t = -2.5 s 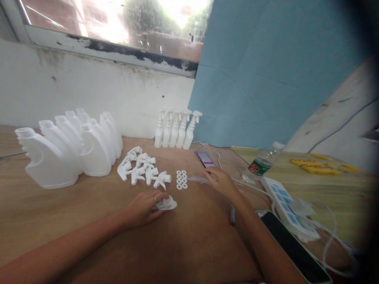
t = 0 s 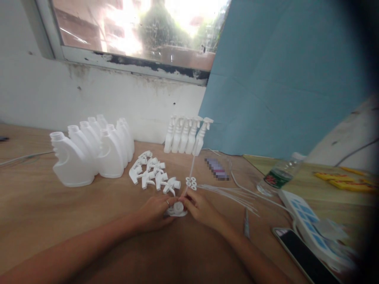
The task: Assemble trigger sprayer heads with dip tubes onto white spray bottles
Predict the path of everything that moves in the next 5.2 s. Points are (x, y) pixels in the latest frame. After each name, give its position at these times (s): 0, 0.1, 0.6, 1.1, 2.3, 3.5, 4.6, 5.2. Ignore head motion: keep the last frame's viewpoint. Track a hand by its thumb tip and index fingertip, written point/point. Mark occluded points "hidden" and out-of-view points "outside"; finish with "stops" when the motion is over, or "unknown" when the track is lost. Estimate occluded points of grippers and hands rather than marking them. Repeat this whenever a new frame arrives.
white trigger sprayer head: (177, 210) (177, 208) (177, 211) (174, 203) (235, 169) (198, 192) (196, 199) (198, 196)
white plastic spray bottle: (73, 163) (73, 163) (73, 163) (73, 163) (68, 159) (153, 215) (152, 217) (156, 219)
thin translucent dip tube: (192, 167) (192, 166) (183, 174) (160, 154) (195, 163) hidden hidden hidden
left hand: (173, 217)/(181, 202) (172, 217)/(181, 201) (172, 218)/(180, 204) (175, 210)/(170, 203) (95, 175)/(59, 156) (141, 226)/(154, 202) (141, 228)/(154, 207) (143, 229)/(157, 208)
right hand: (180, 197)/(182, 203) (180, 197)/(182, 203) (179, 202)/(182, 207) (185, 210)/(181, 196) (234, 173)/(230, 170) (197, 201)/(194, 191) (191, 210)/(189, 196) (191, 203)/(192, 194)

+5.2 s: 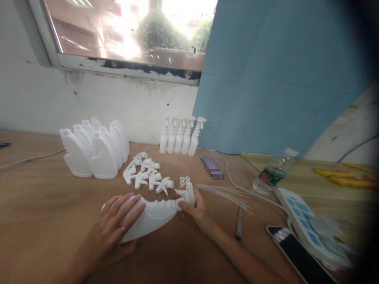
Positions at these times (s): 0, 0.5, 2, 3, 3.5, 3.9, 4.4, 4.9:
white trigger sprayer head: (187, 195) (186, 198) (185, 199) (189, 204) (189, 204) (182, 212) (181, 215) (194, 196)
white plastic spray bottle: (145, 218) (145, 217) (145, 216) (145, 218) (144, 216) (124, 221) (121, 226) (152, 212)
left hand: (132, 228)/(144, 206) (130, 228)/(144, 206) (129, 229)/(142, 206) (129, 229)/(143, 208) (141, 233)/(152, 204) (158, 226)/(163, 206) (159, 230)/(167, 206) (149, 216)/(157, 192)
right hand: (179, 201)/(182, 193) (179, 202)/(182, 194) (177, 212)/(176, 200) (177, 208)/(180, 206) (176, 211)/(178, 207) (170, 226)/(171, 214) (169, 228)/(172, 217) (183, 205)/(182, 198)

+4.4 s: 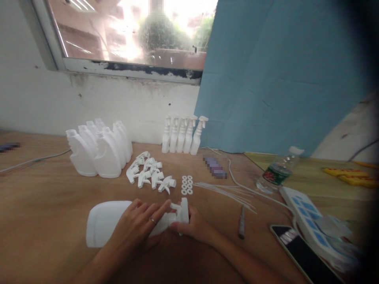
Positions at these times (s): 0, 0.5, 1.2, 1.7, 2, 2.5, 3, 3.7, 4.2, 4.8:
white trigger sprayer head: (182, 211) (194, 193) (150, 107) (160, 119) stops
white trigger sprayer head: (168, 183) (168, 183) (168, 183) (168, 183) (168, 183) (171, 185) (168, 194) (166, 196) stops
white plastic spray bottle: (124, 222) (154, 209) (152, 135) (159, 141) stops
small white ring gasket: (184, 192) (184, 192) (184, 192) (183, 191) (183, 194) (184, 199) (183, 191) (167, 191) (170, 192) hidden
left hand: (161, 227)/(169, 203) (151, 213)/(158, 190) (154, 135)/(149, 131) (163, 139)/(156, 136) (161, 136)/(156, 134) (174, 194)/(177, 182) (168, 195)/(172, 189) (165, 202)/(168, 190) (166, 205)/(172, 195) (166, 202)/(172, 195)
right hand: (171, 225)/(174, 215) (185, 203)/(183, 196) (187, 201)/(181, 193) (187, 200)/(181, 191) (186, 199)/(181, 196) (185, 200)/(181, 200) (185, 192)/(181, 193) (173, 202)/(167, 193) (172, 202)/(168, 195) (172, 202)/(166, 191)

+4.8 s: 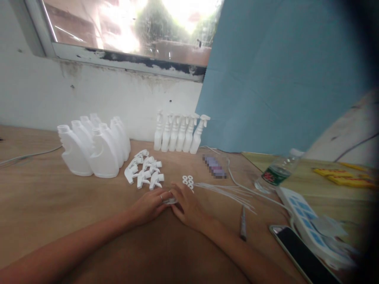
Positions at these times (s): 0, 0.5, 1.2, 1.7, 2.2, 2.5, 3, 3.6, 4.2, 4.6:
white trigger sprayer head: (171, 200) (172, 197) (172, 197) (172, 200) (173, 198) (173, 198) (172, 200) (170, 199) (168, 203) (219, 172)
thin translucent dip tube: hidden hidden (217, 185) (224, 171) (201, 180) (197, 170) (202, 167) (204, 175) (162, 164) (186, 162)
left hand: (169, 205)/(175, 197) (166, 205)/(171, 197) (166, 205)/(170, 198) (167, 206)/(173, 192) (167, 205)/(173, 195) (168, 205)/(174, 195) (167, 206)/(174, 191) (168, 206)/(174, 193) (170, 209)/(169, 195) (121, 165)/(117, 155)
right hand: (175, 204)/(169, 193) (201, 184)/(193, 178) (223, 185)/(219, 187) (226, 169)/(223, 166) (197, 185)/(196, 185) (190, 200)/(191, 200) (175, 187)/(177, 193) (173, 192)/(175, 198) (180, 209)/(168, 199) (213, 177)/(214, 169)

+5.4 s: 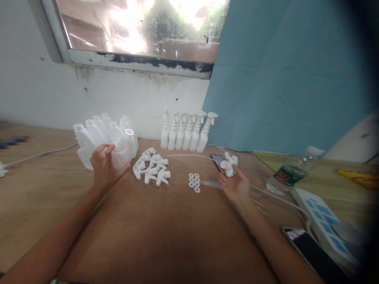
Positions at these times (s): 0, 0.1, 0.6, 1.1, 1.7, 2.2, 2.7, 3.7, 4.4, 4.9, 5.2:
white trigger sprayer head: (229, 164) (231, 163) (227, 164) (229, 163) (211, 174) (201, 180) (202, 183) (201, 183) (204, 186) (204, 183) (211, 188)
white plastic spray bottle: (120, 152) (126, 155) (139, 162) (140, 163) (156, 179) (163, 187) (162, 189) (163, 192) (164, 194) (164, 192) (170, 198)
thin translucent dip tube: (192, 155) (195, 152) (191, 157) (192, 156) (195, 177) hidden hidden hidden hidden hidden hidden
left hand: (130, 162)/(115, 144) (134, 165)/(125, 147) (140, 172)/(140, 154) (139, 173)/(141, 155) (152, 189)/(160, 174) (157, 199)/(166, 181) (159, 201)/(167, 183) (159, 203)/(167, 183) (158, 205)/(166, 187) (159, 204)/(165, 183) (163, 212)/(170, 187)
right hand: (232, 165)/(227, 163) (235, 164)/(230, 163) (230, 166)/(227, 165) (232, 165)/(228, 163) (209, 177)/(209, 170) (195, 190)/(198, 175) (194, 185)/(198, 178) (194, 183)/(196, 178) (192, 188)/(196, 194) (201, 191)/(194, 180) (204, 198)/(196, 181)

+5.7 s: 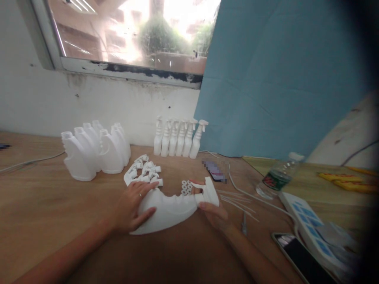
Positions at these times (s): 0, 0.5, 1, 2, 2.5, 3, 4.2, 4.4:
white trigger sprayer head: (161, 135) (142, 104) (149, 118) (150, 121) stops
white trigger sprayer head: (142, 159) hidden hidden (147, 152) (173, 207) (169, 207) (170, 209) (171, 210)
white plastic spray bottle: (161, 212) (151, 142) stops
small white ring gasket: hidden (190, 197) (190, 198) (189, 199) (183, 196) (170, 204) hidden hidden
left hand: (154, 213)/(158, 186) (146, 146)/(140, 141) (149, 142)/(145, 142) (153, 155)/(151, 150) (172, 206)/(173, 210) (172, 216)/(171, 201) (168, 215)/(172, 204) (169, 214)/(174, 205)

